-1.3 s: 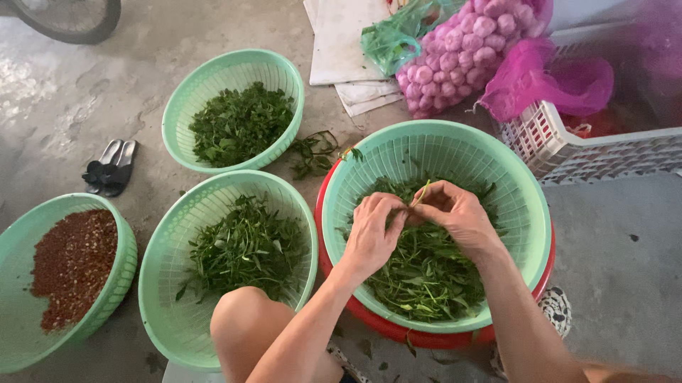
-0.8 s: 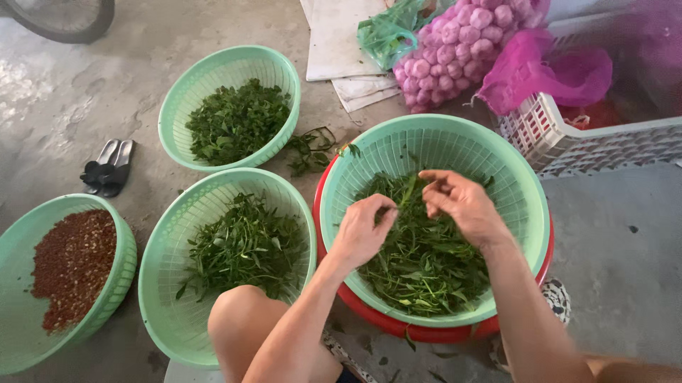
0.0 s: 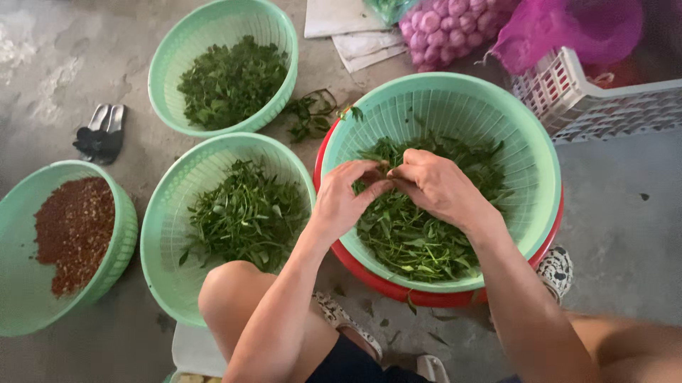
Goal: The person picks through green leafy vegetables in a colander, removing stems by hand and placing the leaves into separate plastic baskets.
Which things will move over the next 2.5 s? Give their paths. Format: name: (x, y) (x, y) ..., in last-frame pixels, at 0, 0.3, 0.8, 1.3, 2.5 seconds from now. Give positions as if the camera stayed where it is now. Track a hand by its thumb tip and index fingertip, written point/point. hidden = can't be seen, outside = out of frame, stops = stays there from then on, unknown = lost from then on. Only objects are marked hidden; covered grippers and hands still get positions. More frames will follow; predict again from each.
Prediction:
green leafy sprig: (384, 171) (360, 170) hidden hidden hidden
bunch of leafy greens: (418, 227) (418, 227) (418, 227) (408, 192) (427, 188)
left hand: (383, 183)/(379, 166) (363, 177)/(366, 167) (257, 204)/(229, 171) (310, 197)/(291, 166) (360, 203)/(347, 179)
right hand: (395, 185)/(391, 177) (391, 184)/(388, 177) (420, 188)/(427, 162) (422, 216)/(425, 189) (428, 219)/(447, 198)

